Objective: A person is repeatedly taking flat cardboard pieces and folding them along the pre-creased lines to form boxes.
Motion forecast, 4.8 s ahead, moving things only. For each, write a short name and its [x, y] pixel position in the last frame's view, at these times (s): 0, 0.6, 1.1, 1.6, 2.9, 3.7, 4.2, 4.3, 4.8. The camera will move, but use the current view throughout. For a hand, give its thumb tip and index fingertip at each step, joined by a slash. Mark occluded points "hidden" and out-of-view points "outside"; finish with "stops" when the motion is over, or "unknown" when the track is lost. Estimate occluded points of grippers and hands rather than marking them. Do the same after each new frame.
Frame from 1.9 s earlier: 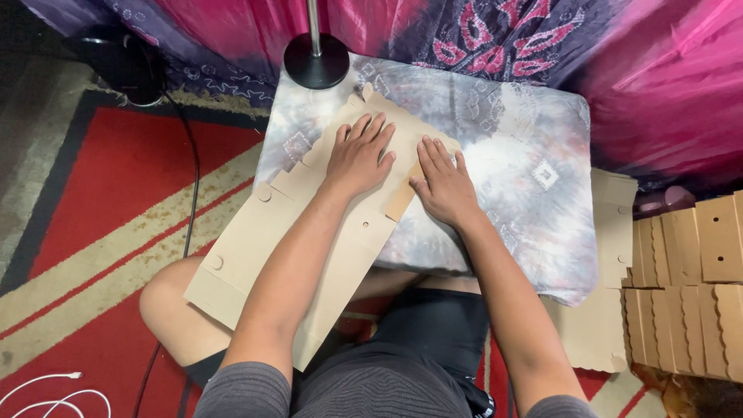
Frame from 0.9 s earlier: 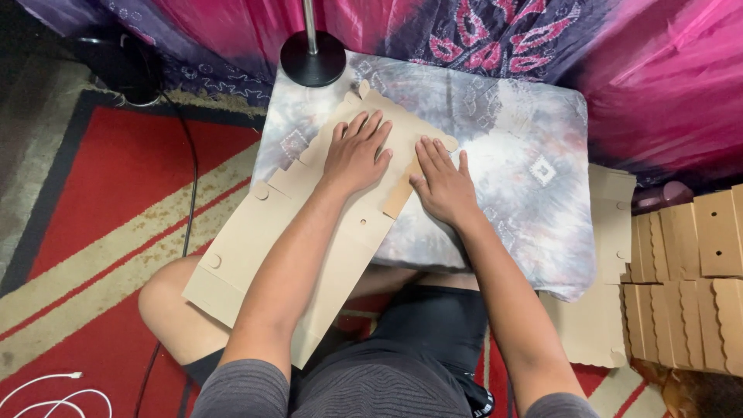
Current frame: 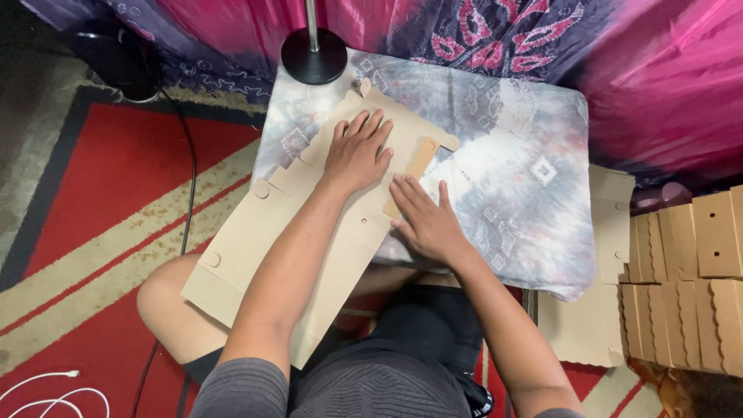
right hand: [389, 221]/[389, 185] [394, 201]/[400, 168] [405, 201]/[401, 170] [407, 186]/[415, 154] [391, 210]/[400, 171] [412, 172]/[415, 142] [377, 251]/[380, 208] [376, 256]/[378, 213] [414, 165]/[420, 136]

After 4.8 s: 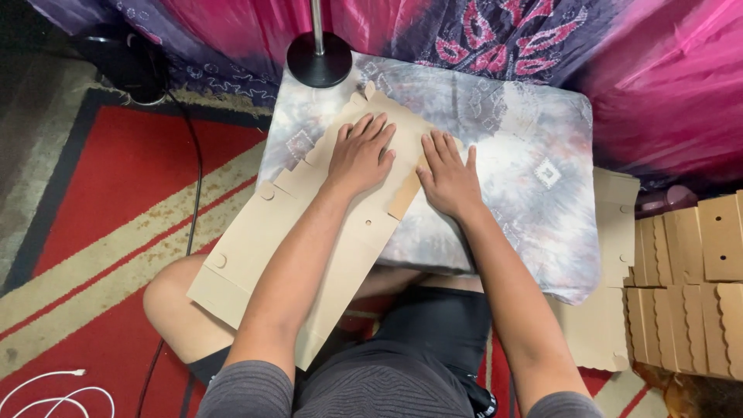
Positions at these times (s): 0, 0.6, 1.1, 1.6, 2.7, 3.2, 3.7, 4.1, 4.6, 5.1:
flat brown cardboard box blank: [332, 219] [321, 225] [314, 225] [319, 227] [302, 160] [302, 154] [303, 151] [311, 155] [319, 151] [316, 151]
left hand: [392, 152]/[393, 128] [371, 231]/[377, 203] [172, 285]/[173, 262] [252, 335]/[261, 337] [164, 212]/[149, 188] [331, 202]/[333, 177] [340, 166]/[349, 151] [349, 170]/[357, 154] [357, 153]/[369, 141] [362, 150]/[368, 150]
right hand: [419, 167]/[424, 137] [435, 141]/[435, 117] [419, 170]/[392, 161] [417, 169]/[396, 163] [419, 174]/[419, 167] [422, 157]/[425, 155] [414, 175]/[418, 166] [419, 165]/[424, 160] [414, 159]/[399, 134] [398, 150]/[391, 138]

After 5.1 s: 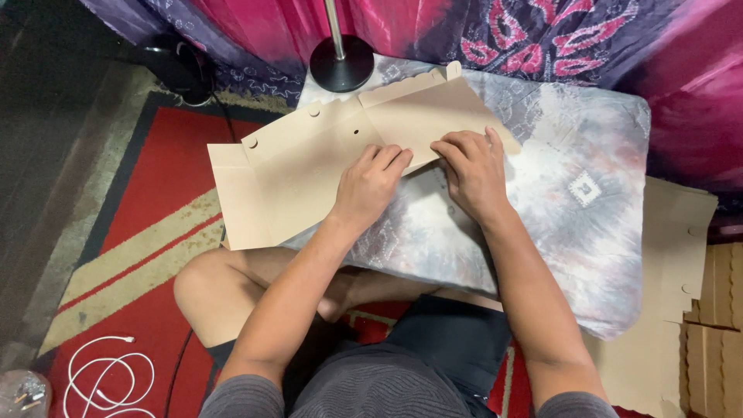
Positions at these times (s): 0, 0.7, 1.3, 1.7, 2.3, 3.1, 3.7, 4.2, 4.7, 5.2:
flat brown cardboard box blank: [353, 158] [357, 161] [364, 156] [382, 164] [400, 182] [383, 167] [389, 163] [387, 167] stops
left hand: [400, 159]/[407, 159] [371, 219]/[372, 198] [249, 254]/[251, 233] [268, 248]/[273, 233] [286, 267]/[296, 251] [276, 257]/[285, 232] [394, 152]/[408, 142] [433, 129]/[447, 111] [434, 128]/[447, 108] [424, 132]/[445, 111]
right hand: [440, 159]/[434, 146] [441, 159]/[445, 165] [460, 157]/[456, 158] [469, 178]/[470, 180] [492, 197]/[494, 198] [475, 188]/[473, 184] [449, 178]/[457, 147] [433, 201]/[434, 166] [486, 146]/[495, 113] [409, 181]/[422, 150]

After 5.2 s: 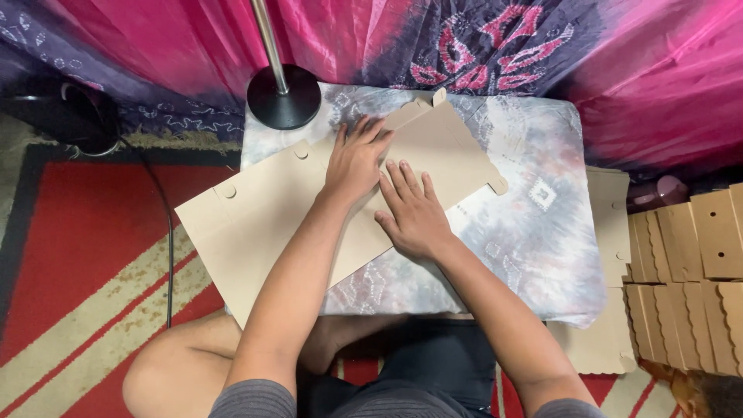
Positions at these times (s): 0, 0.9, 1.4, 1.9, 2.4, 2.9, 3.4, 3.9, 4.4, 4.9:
left hand: [376, 157]/[393, 134] [372, 152]/[391, 130] [369, 150]/[389, 133] [368, 149]/[386, 133] [366, 148]/[385, 134] [366, 147]/[384, 133] [363, 146]/[382, 133] [362, 145]/[380, 132] stops
right hand: [374, 213]/[379, 177] [386, 203]/[388, 166] [456, 168]/[457, 135] [379, 215]/[377, 182] [447, 169]/[448, 135] [400, 205]/[399, 170] [412, 195]/[406, 163] [396, 214]/[395, 177] [410, 195]/[406, 162] [381, 221]/[377, 185]

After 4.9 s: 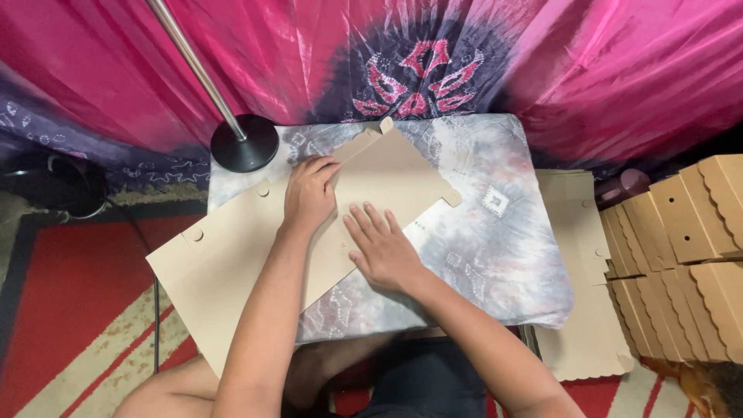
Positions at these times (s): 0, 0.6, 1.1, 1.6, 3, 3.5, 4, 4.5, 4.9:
right hand: [350, 253]/[344, 219] [411, 197]/[410, 167] [343, 269]/[336, 233] [403, 192]/[404, 162] [388, 193]/[394, 163] [349, 246]/[345, 214] [408, 176]/[415, 148] [342, 273]/[338, 235] [391, 202]/[389, 173]

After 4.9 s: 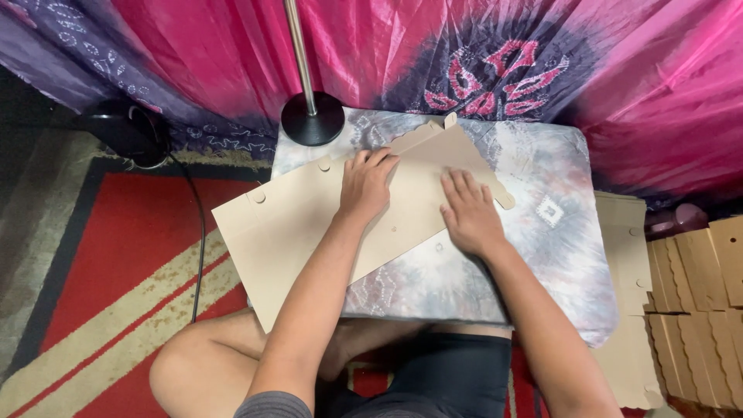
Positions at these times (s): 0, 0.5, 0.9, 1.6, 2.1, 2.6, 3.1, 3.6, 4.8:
left hand: [381, 176]/[397, 161] [382, 176]/[398, 161] [382, 177]/[398, 162] [381, 177]/[398, 161] [381, 177]/[398, 161] [382, 174]/[398, 161] [385, 175]/[395, 158] [385, 173]/[385, 149] [348, 159]/[367, 141]
right hand: [442, 203]/[442, 175] [429, 216]/[434, 187] [389, 259]/[383, 224] [457, 187]/[464, 158] [393, 244]/[385, 213] [451, 178]/[455, 150] [388, 241]/[384, 212] [426, 203]/[423, 177] [431, 208]/[431, 181]

